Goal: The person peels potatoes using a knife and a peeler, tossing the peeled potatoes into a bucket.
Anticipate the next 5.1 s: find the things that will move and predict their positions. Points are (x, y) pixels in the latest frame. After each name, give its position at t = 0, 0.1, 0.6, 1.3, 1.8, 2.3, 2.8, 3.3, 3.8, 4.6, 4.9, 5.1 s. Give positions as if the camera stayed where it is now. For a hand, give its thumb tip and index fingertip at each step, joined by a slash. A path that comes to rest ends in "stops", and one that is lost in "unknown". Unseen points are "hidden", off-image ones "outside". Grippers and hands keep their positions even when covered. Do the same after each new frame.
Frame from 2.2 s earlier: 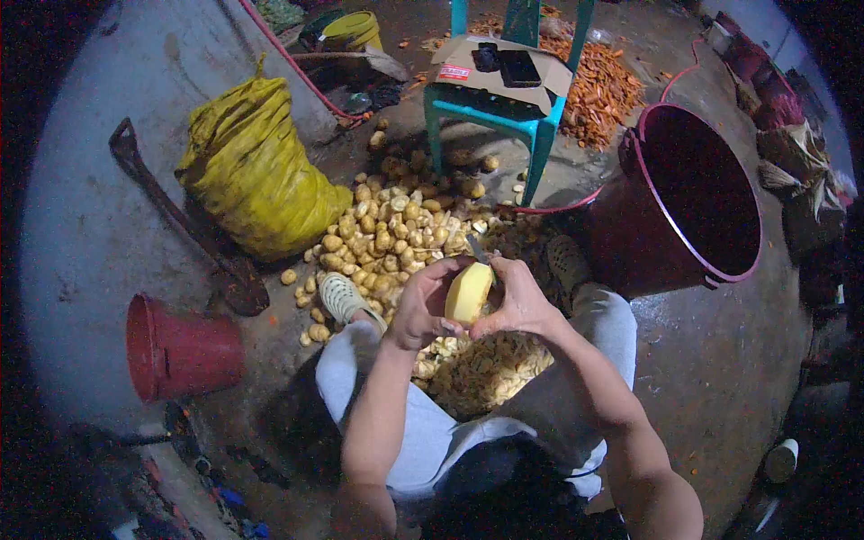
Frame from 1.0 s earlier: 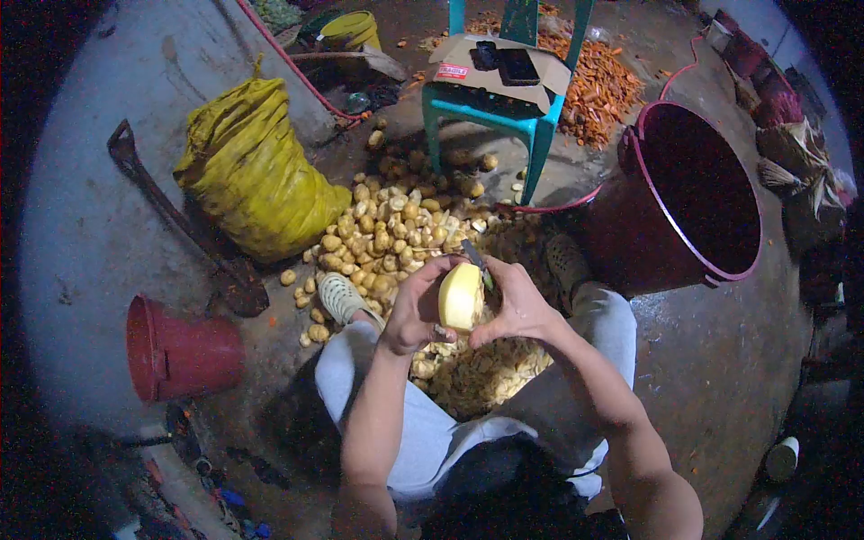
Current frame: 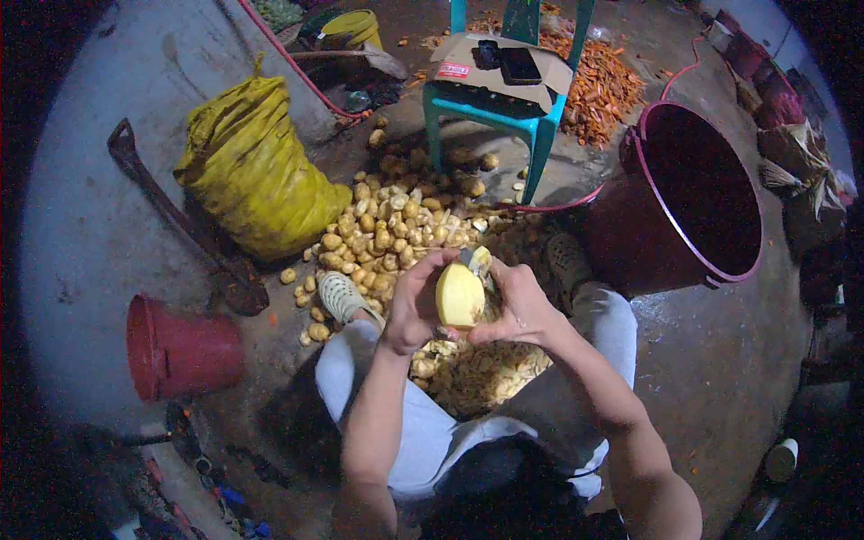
large yellow potato: (459, 296) (460, 296) (451, 287) (449, 279) (458, 297) (455, 295) (454, 282) (466, 297) (453, 272) (462, 263) (466, 270) (468, 276)
paring knife with yellow-green handle: (475, 265) (476, 268) (475, 273) (477, 300) (483, 265) (482, 284) (485, 256) (484, 259) (480, 289) (497, 269) (500, 250) (498, 256)
left hand: (461, 331)/(456, 254) (463, 334)/(460, 255) (462, 328)/(450, 250) (465, 319)/(444, 248) (448, 334)/(458, 258) (452, 335)/(456, 255) (449, 319)/(446, 243) (451, 335)/(463, 258) (464, 316)/(442, 243) (461, 292)/(446, 247) (459, 298)/(443, 253) (459, 304)/(449, 256)
right hand: (462, 337)/(475, 270) (463, 340)/(476, 274) (455, 332)/(482, 278) (453, 328)/(477, 289) (464, 347)/(487, 278) (459, 344)/(488, 293) (462, 315)/(478, 266) (467, 343)/(479, 277) (462, 311)/(478, 286) (471, 288)/(486, 264) (477, 282)/(499, 263) (475, 291)/(488, 267)

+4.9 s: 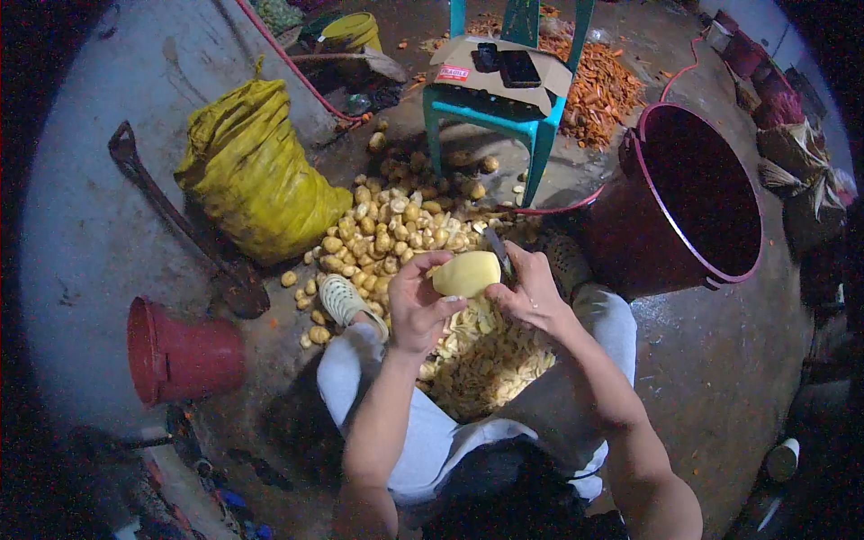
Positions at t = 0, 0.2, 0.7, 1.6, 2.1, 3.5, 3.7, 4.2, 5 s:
large yellow potato: (467, 274) (470, 280) (469, 272) (461, 290) (446, 277) (329, 291) (314, 302) (320, 299) (420, 292)
paring knife with yellow-green handle: (501, 254) (500, 259) (495, 246) (482, 261) (466, 297) (512, 314) (513, 308) (515, 288) (521, 224)
left hand: (461, 302)/(445, 257) (461, 308)/(450, 260) (448, 299)/(450, 254) (454, 327)/(457, 254) (456, 313)/(435, 248) (326, 314)/(323, 277) (307, 319)/(307, 285) (312, 311)/(315, 279) (422, 318)/(416, 267)
right hand: (478, 286)/(501, 266) (477, 294)/(490, 271) (496, 257)/(500, 279) (458, 332)/(475, 271) (454, 313)/(469, 286) (491, 300)/(502, 300) (491, 337)/(500, 325) (467, 286)/(470, 267) (496, 250)/(492, 247)

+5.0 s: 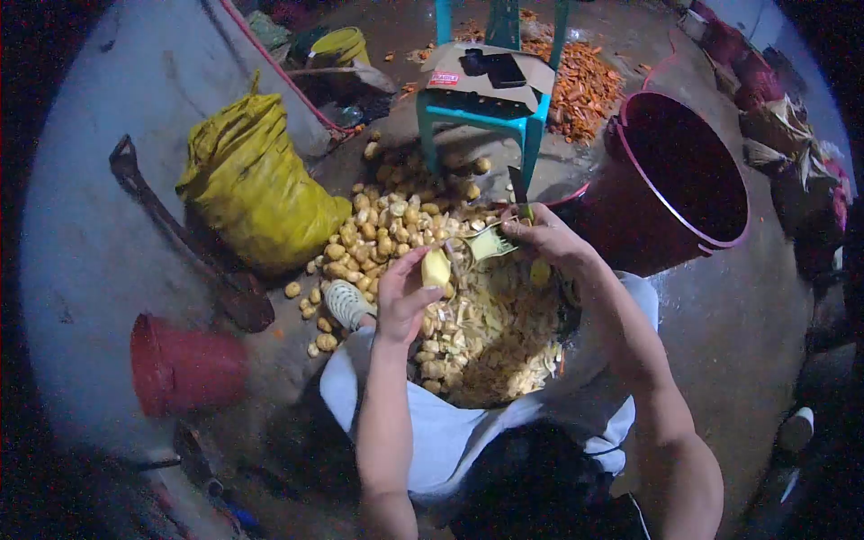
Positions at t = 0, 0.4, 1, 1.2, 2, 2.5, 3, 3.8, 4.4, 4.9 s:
large yellow potato: (435, 269) (434, 254) (478, 265) (479, 268) (465, 262) (453, 259) (462, 256) stops
paring knife with yellow-green handle: (521, 201) (538, 203) (524, 211) (525, 207) (548, 184) (509, 224) (522, 212) (547, 182) (544, 185) (541, 195)
green vegetable peeler: (489, 243) (529, 217) (499, 248) (494, 250) (514, 226) (479, 245) (491, 245) (503, 214) (500, 219) (497, 232)
left hand: (439, 291)/(428, 248) (438, 272)/(427, 239) (483, 294)/(475, 247) (480, 296)/(477, 249) (463, 249)/(463, 242) (439, 247)/(449, 240) (467, 273)/(456, 236) (447, 279)/(455, 239) (447, 278)/(456, 237) (457, 277)/(450, 236)
right hand: (501, 225)/(496, 226) (554, 217)/(540, 200) (500, 252)/(499, 215) (499, 252)/(498, 213) (520, 208)/(529, 185) (506, 237)/(497, 210) (509, 227)/(500, 206) (524, 204)/(516, 186) (520, 208)/(512, 188) (519, 219)/(510, 195)

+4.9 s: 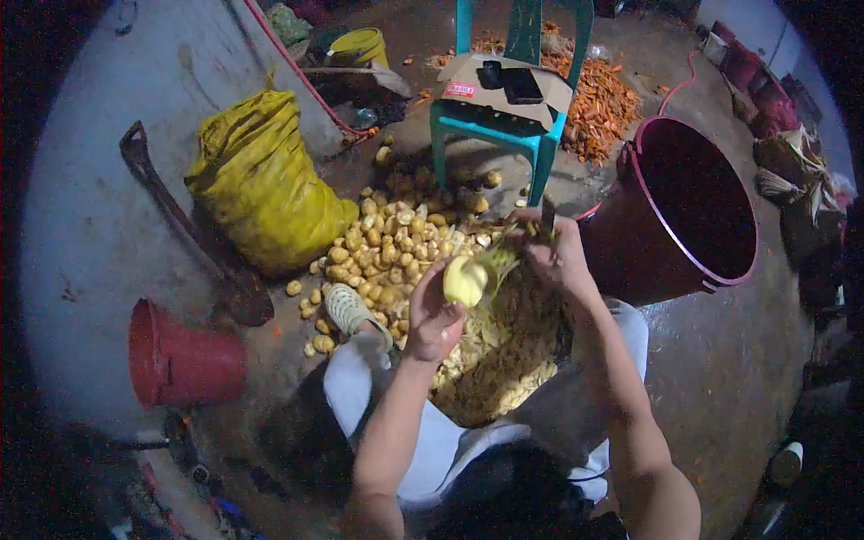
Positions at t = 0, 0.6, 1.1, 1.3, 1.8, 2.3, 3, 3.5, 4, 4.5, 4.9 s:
large yellow potato: (463, 282) (462, 280) (474, 293) (474, 306) (467, 292) (463, 289) (458, 286) (436, 274) (448, 299) (466, 309) (415, 282)
paring knife with yellow-green handle: (547, 225) (557, 216) (547, 237) (557, 217) (550, 232) (547, 228) (549, 226) (556, 211) (529, 240) (534, 239) (534, 231)
green vegetable peeler: (498, 261) (508, 251) (500, 281) (512, 254) (499, 269) (493, 270) (497, 263) (506, 242) (476, 269) (491, 280) (491, 266)
left hand: (452, 306)/(450, 260) (445, 299)/(452, 256) (474, 320)/(472, 269) (461, 338)/(480, 278) (458, 313)/(464, 264) (453, 312)/(463, 259) (455, 311)/(456, 261) (404, 288)/(445, 261) (435, 276)/(447, 286) (452, 286)/(458, 302) (403, 266)/(420, 270)
right hand: (522, 248)/(515, 222) (526, 235)/(524, 219) (516, 256)/(514, 233) (521, 241)/(525, 224) (528, 244)/(519, 229) (516, 247)/(510, 227) (518, 248)/(514, 224) (527, 227)/(524, 212) (509, 239)/(501, 224) (521, 252)/(505, 234) (517, 248)/(508, 224)

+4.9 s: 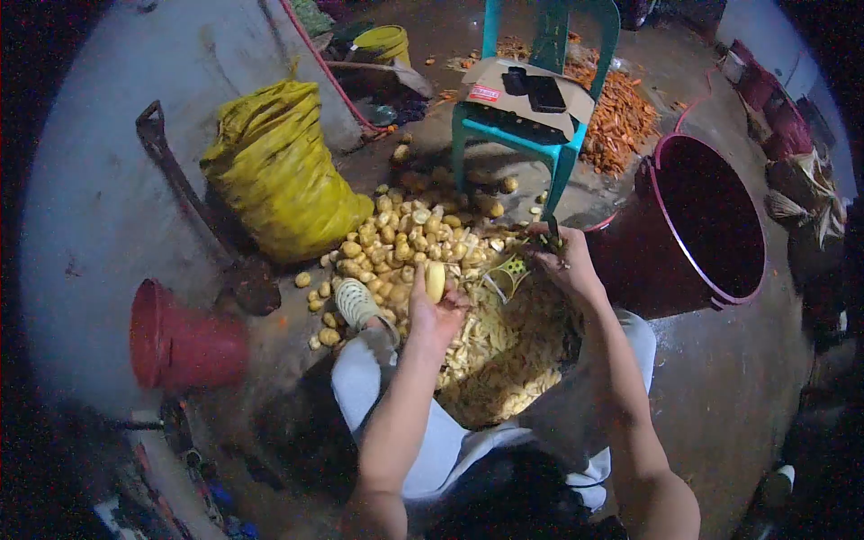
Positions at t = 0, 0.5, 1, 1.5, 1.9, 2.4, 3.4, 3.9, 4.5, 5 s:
large yellow potato: (435, 281) (471, 295) (484, 307) (481, 307) (478, 303) (465, 302) (514, 281) hidden hidden hidden
paring knife with yellow-green handle: (555, 238) (557, 243) (554, 253) (561, 248) (570, 233) (580, 235) (577, 266) (593, 242) (537, 236) (523, 241)
green vegetable peeler: (510, 270) (503, 265) (509, 286) (507, 289) (518, 264) (518, 253) hidden hidden hidden hidden
left hand: (423, 264)/(440, 269) (457, 274)/(466, 287) (463, 281)/(472, 288) (464, 280)/(470, 285) (464, 281)/(472, 288) (463, 282)/(477, 301) (509, 273)/(514, 270) (610, 204)/(606, 203) (432, 367)/(432, 362) (404, 350)/(395, 345)
right hand: (537, 254)/(529, 230) (530, 252)/(526, 232) (541, 264)/(524, 243) (536, 259)/(529, 242) (543, 258)/(537, 228) (545, 242)/(548, 225) (572, 270)/(572, 268) (589, 250)/(583, 252) (544, 261)/(541, 246) (539, 263)/(529, 245)

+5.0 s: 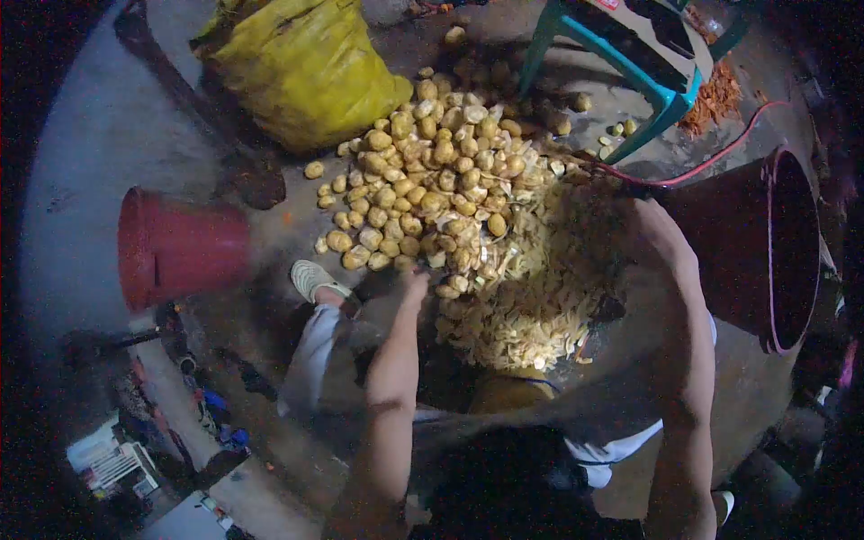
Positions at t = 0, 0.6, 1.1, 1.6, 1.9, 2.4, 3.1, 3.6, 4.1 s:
paring knife with yellow-green handle: (621, 197) (630, 244) (593, 259) (555, 277) (555, 309) (560, 290) (567, 297) (573, 296) (601, 352)
green vegetable peeler: hidden (613, 279) (594, 294) (554, 300) (559, 330) (560, 316) hidden hidden hidden
round yellow-brown potato: hidden (397, 231) (437, 248) (521, 271) (547, 315) (533, 338) (575, 356) (555, 360) (578, 383)
left hand: (428, 274)/(418, 265) (422, 227)/(407, 215) (437, 250)/(435, 245) (533, 292)/(502, 256) (555, 330)/(532, 308) (550, 353)/(511, 306) (575, 384)/(552, 333) (564, 391)/(539, 324) (573, 421)/(565, 340)
right hand: (634, 232)/(626, 204) (641, 259)/(638, 245) (612, 274)/(612, 261) (577, 289)/(570, 267) (586, 302)/(581, 281) (571, 312)/(574, 283) (587, 320)/(579, 304) (589, 323)/(586, 305) (580, 429)/(594, 364)

